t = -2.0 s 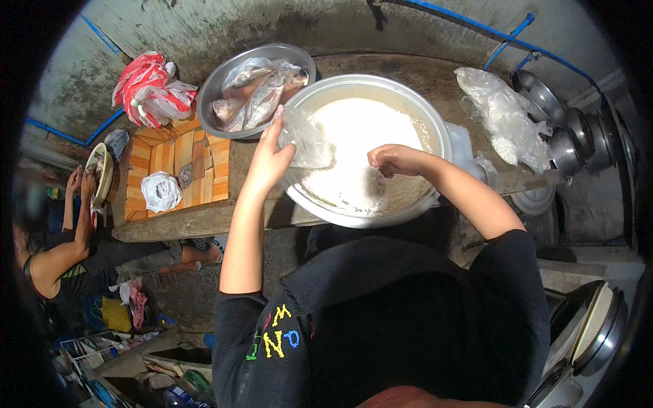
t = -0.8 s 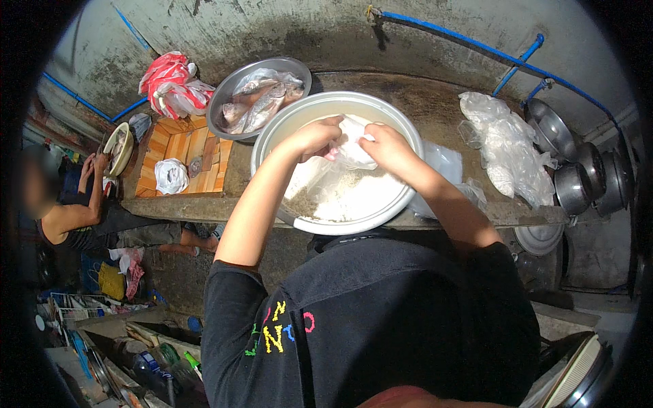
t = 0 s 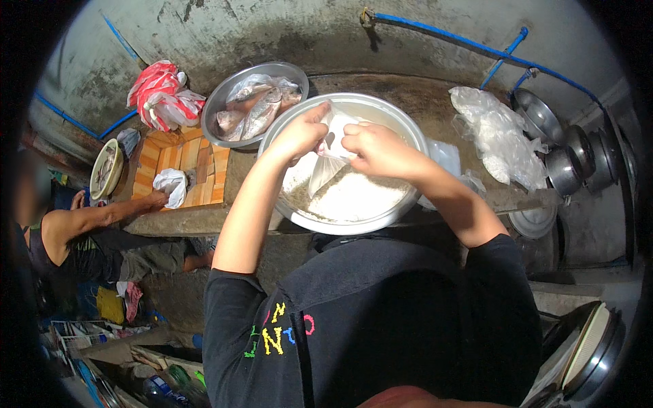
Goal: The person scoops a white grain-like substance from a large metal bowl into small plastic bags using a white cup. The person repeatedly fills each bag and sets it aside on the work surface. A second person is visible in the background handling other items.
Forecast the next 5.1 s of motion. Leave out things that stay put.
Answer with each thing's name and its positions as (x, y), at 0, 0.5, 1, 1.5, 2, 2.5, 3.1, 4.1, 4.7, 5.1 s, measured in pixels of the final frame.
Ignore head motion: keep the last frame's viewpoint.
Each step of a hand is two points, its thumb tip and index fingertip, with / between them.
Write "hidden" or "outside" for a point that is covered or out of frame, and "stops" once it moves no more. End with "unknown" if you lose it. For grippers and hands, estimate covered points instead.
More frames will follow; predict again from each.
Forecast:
white plastic cup: (342, 134) (367, 192) (380, 175) stops
small clear plastic bag: (328, 163) (315, 149) (314, 157) (380, 136) (500, 132) (514, 157) (511, 148) stops
small clear plastic bag: hidden hidden hidden hidden hidden (469, 163) (468, 163) (462, 163) (376, 160) (319, 168)
left hand: (322, 135)/(327, 110) (299, 135)/(308, 109) (294, 143)/(306, 115) (316, 116)/(332, 113) (471, 103)/(474, 84) (414, 142)/(411, 128) (450, 180)/(439, 157) (394, 164)/(395, 163) (331, 162)/(343, 166) (287, 164)/(285, 166)
right hand: (355, 162)/(356, 153) (376, 188)/(381, 181) (364, 141)/(366, 145) (413, 130)/(414, 132) (516, 102)/(513, 102) (510, 134)/(510, 135) (456, 167)/(451, 162) (489, 190)/(480, 163) (393, 168)/(397, 167) (356, 189)/(352, 184)

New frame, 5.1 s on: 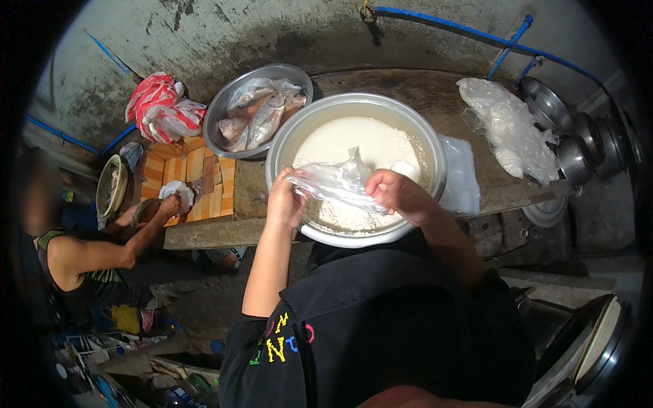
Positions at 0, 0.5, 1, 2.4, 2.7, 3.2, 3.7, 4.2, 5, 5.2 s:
white plastic cup: (404, 171) (404, 171) (404, 171) (338, 210) (306, 181) (339, 212) (368, 194) (378, 161) (381, 110) (378, 105)
small clear plastic bag: (335, 184) (331, 180) (277, 114) (224, 155) (221, 156) (239, 154) (288, 126) (341, 117) (369, 113) (362, 123)
left hand: (298, 174)/(297, 177) (296, 192)/(302, 177) (255, 151)/(250, 129) (204, 208)/(199, 187) (203, 208)/(199, 188) (229, 198)/(232, 187) (257, 161)/(248, 140) (338, 156)/(338, 110) (360, 133)/(342, 93) (354, 129)/(343, 94)
right hand: (374, 201)/(369, 195) (382, 171)/(371, 164) (342, 134)/(327, 124) (346, 206)/(359, 208) (316, 184)/(320, 180) (348, 208)/(356, 205) (378, 176)/(383, 183) (406, 139)/(408, 148) (383, 146)/(381, 142) (384, 140)/(380, 139)

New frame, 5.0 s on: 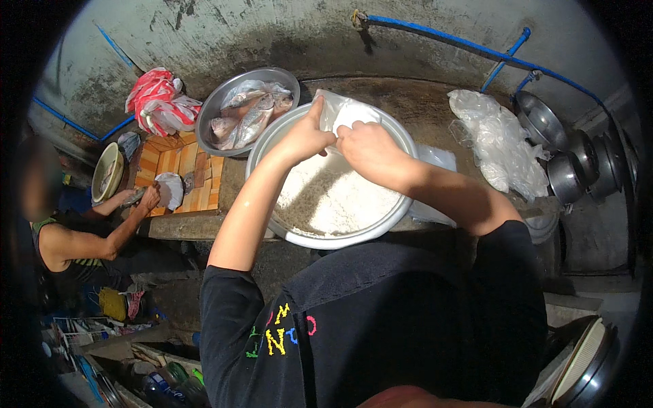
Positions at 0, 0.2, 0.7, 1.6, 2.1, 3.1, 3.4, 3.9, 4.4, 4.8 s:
white plastic cup: (355, 117) (352, 113) (337, 128) (363, 191) stops
small clear plastic bag: (335, 120) (329, 130) (318, 161) (345, 159) (464, 158) (513, 156) stops
small clear plastic bag: hidden hidden hidden hidden hidden (433, 181) (433, 181) (436, 180) (439, 184) (472, 164)
left hand: (331, 139)/(319, 100) (324, 135)/(320, 101) (311, 145)/(316, 111) (299, 160)/(315, 142) (438, 133)/(453, 118) (362, 174)/(358, 160) (367, 173)/(365, 161) (436, 200)/(437, 189) (432, 224)/(422, 221) (453, 193)/(450, 179)
right hand: (352, 153)/(351, 149) (353, 147)/(350, 145) (337, 160)/(341, 153) (383, 155)/(385, 154) (473, 132)/(474, 131) (418, 228)/(417, 201) (435, 207)/(432, 196) (439, 207)/(446, 180) (467, 195)/(462, 179) (495, 173)/(498, 166)

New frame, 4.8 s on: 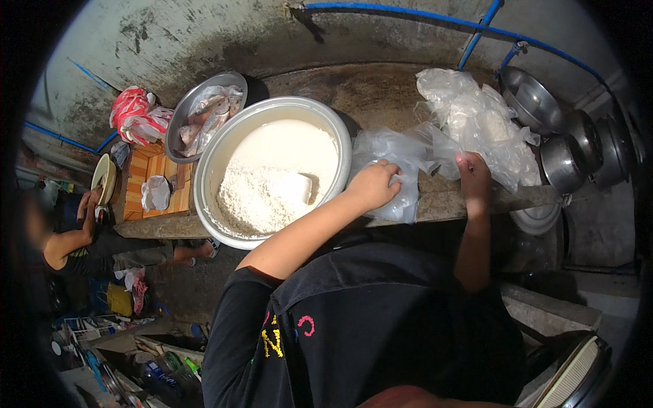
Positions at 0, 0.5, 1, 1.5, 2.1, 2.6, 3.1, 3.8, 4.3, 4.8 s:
white plastic cup: (293, 189) (293, 189) (293, 189) (293, 189) (301, 187) (238, 208) (228, 196) (244, 171) (242, 208) (249, 204)
small clear plastic bag: (428, 151) (405, 157) (339, 156) (194, 120) (189, 155) (192, 168) (191, 170) (197, 163) (189, 166) (205, 161)
left hand: (399, 186)/(397, 170) (370, 130)/(376, 135) (290, 145)/(297, 126) (179, 161)/(158, 136) (166, 188)/(162, 168) (166, 197)/(166, 179) (163, 200)/(164, 182) (172, 192)/(173, 173) (168, 198)/(168, 179) (177, 184)/(174, 161)
right hand: (454, 161)/(460, 152) (438, 157)/(437, 155) (373, 175)/(363, 153) (240, 154)/(217, 132) (297, 183)/(305, 172) (247, 213)/(256, 206) (249, 203)/(251, 198) (267, 179)/(270, 176) (255, 214)/(268, 211) (265, 187)/(271, 192)

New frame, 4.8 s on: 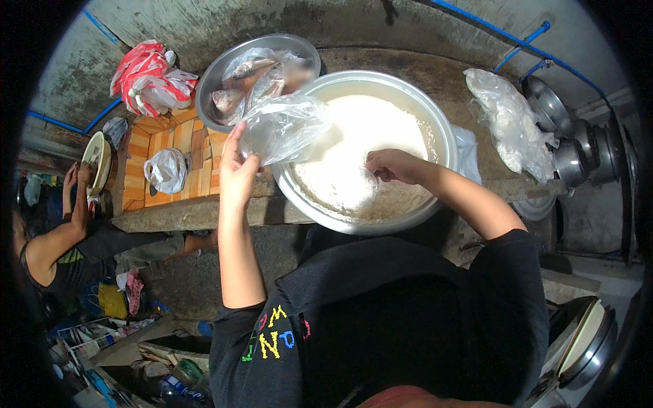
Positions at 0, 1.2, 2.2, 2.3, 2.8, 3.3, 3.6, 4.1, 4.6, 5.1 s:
white plastic cup: (356, 185) (348, 127) (428, 112) (416, 130) hidden hidden hidden (402, 138) stops
small clear plastic bag: (286, 130) (337, 143) (351, 147) (358, 148) (450, 138) (528, 150) (549, 133) (532, 141) stops
small clear plastic bag: hidden hidden hidden hidden hidden hidden (492, 155) (492, 155) (500, 176) (508, 169)
left hand: (254, 156)/(244, 125) (334, 145)/(331, 100) (324, 111)/(319, 71) (333, 113)/(328, 70) (431, 112)/(419, 53) (539, 123)/(526, 93) (504, 120)/(497, 103) (444, 137)/(437, 121) (489, 178)/(490, 165) (478, 167)/(469, 175)
right hand: (368, 165)/(376, 172) (355, 137)/(361, 130) (455, 130)/(453, 128) (438, 145)/(440, 139) (459, 150)/(462, 145) (547, 124)/(544, 125) (559, 124)/(559, 127) (483, 165)/(484, 156) (502, 184)/(497, 185) (548, 167)/(514, 161)

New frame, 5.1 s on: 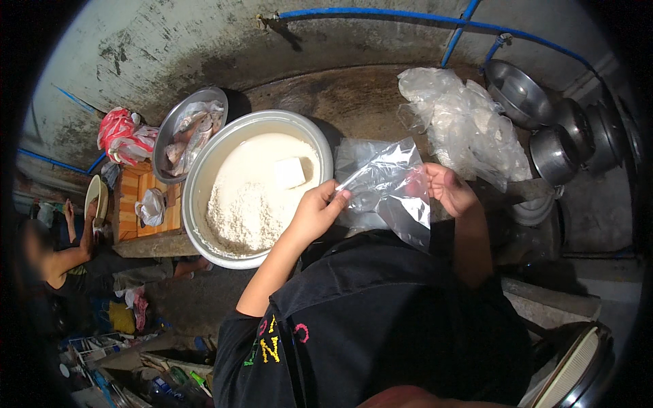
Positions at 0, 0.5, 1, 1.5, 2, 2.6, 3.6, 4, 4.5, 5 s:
white plastic cup: (290, 172) (290, 172) (290, 172) (290, 172) (296, 172) (303, 172) (250, 192) (245, 227) (229, 143) (251, 194)
small clear plastic bag: (390, 189) (342, 198) (248, 207) (217, 206) (155, 190) (171, 177) (154, 190) (161, 190) stops
left hand: (347, 193)/(343, 203) (322, 204)/(321, 194) (233, 213)/(233, 202) (187, 210)/(186, 195) (162, 215)/(145, 195) (167, 205)/(152, 189) (160, 220)/(147, 201) (163, 219)/(151, 201) stops
right hand: (453, 175)/(410, 174) (351, 205)/(359, 194) (270, 202)/(278, 195) (253, 207)/(253, 190) (193, 209)/(172, 195) (291, 154)/(303, 148) (260, 195)/(262, 191) (255, 235)/(256, 233) (239, 185)/(235, 182) (259, 195)/(259, 196)

